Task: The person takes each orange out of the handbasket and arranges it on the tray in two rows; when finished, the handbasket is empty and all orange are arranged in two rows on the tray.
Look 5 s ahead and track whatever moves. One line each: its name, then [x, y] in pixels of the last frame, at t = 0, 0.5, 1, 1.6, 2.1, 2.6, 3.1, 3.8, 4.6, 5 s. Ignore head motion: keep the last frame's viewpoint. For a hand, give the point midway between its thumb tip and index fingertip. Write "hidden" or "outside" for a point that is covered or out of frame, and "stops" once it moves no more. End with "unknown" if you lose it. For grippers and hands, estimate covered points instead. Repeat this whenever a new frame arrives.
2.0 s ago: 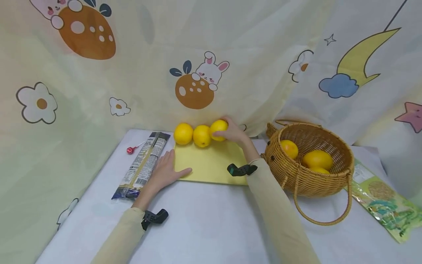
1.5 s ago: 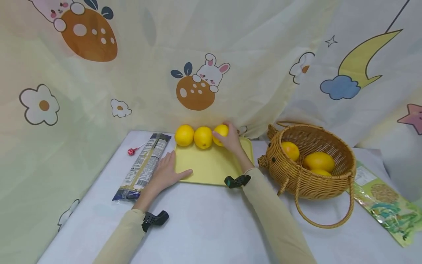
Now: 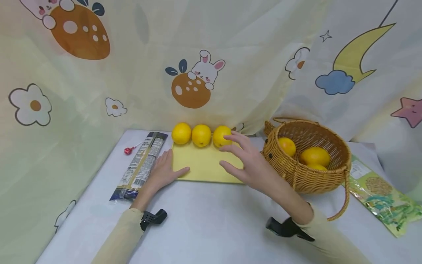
yellow orange: [286, 147] [286, 147] [286, 147] [286, 147] [286, 147] [286, 148] [287, 148] [305, 139] [271, 112] [251, 96]
right hand: [223, 158] [289, 174] [298, 147] [288, 137] [281, 141] [280, 142] [280, 143] [298, 130] unknown

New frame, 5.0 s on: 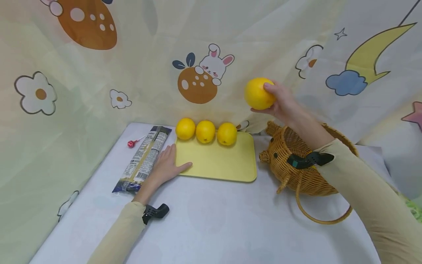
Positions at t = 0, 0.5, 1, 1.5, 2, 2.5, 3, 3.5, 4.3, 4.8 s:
yellow orange: [260, 94] [239, 110] [230, 113] [223, 118] [236, 118] [240, 118] [245, 129] [237, 132] [242, 134] [243, 134]
right hand: [262, 81] [235, 103] [227, 106] [220, 111] [232, 111] [243, 109] [248, 117] [236, 122] [242, 120] [238, 145]

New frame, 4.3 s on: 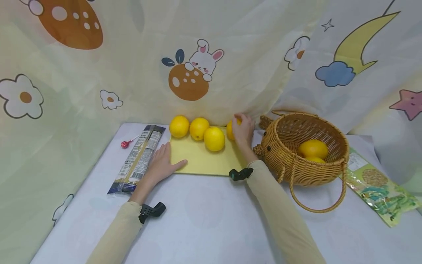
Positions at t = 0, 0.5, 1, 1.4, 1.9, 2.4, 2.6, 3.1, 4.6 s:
right hand: [235, 116] [230, 140] [294, 155] [307, 149] [301, 140] [289, 146] [282, 150] [278, 153] [274, 154]

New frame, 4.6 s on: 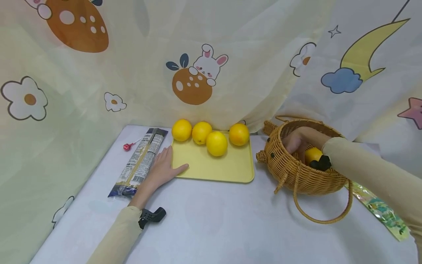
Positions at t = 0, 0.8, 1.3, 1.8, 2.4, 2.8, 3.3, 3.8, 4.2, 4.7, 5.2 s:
yellow orange: hidden [302, 141] [311, 119] [281, 126] [231, 148] [207, 145] [183, 140] [179, 144] [177, 146] stops
right hand: [278, 160] [297, 130] [318, 104] [284, 117] [233, 140] [205, 138] [181, 135] [177, 139] [175, 140] [174, 142] [179, 143]

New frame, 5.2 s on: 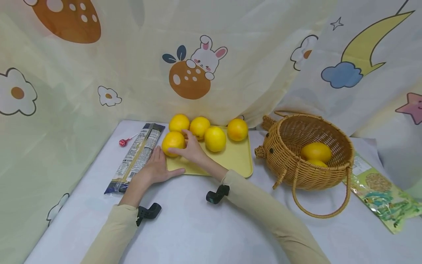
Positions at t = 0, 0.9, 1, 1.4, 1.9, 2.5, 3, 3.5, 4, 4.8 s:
yellow orange: [316, 153] [316, 153] [316, 153] [316, 153] [316, 153] [316, 153] [316, 153] [316, 153] [317, 154] [306, 142]
right hand: [177, 139] [257, 202] [263, 202] [275, 185] [292, 151] [302, 133] [301, 139] [298, 144] [302, 154] [298, 139]

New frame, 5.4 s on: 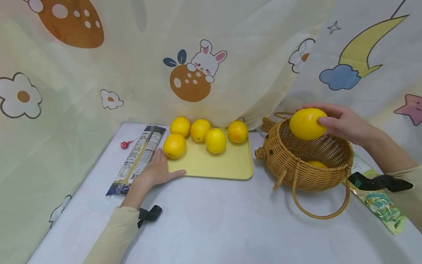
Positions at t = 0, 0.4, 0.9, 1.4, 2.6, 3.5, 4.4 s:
yellow orange: [309, 124] [302, 126] [261, 152] [235, 159] [196, 153] [195, 149] [196, 148]
right hand: [311, 113] [310, 116] [267, 141] [238, 152] [195, 150] [193, 148] [196, 150]

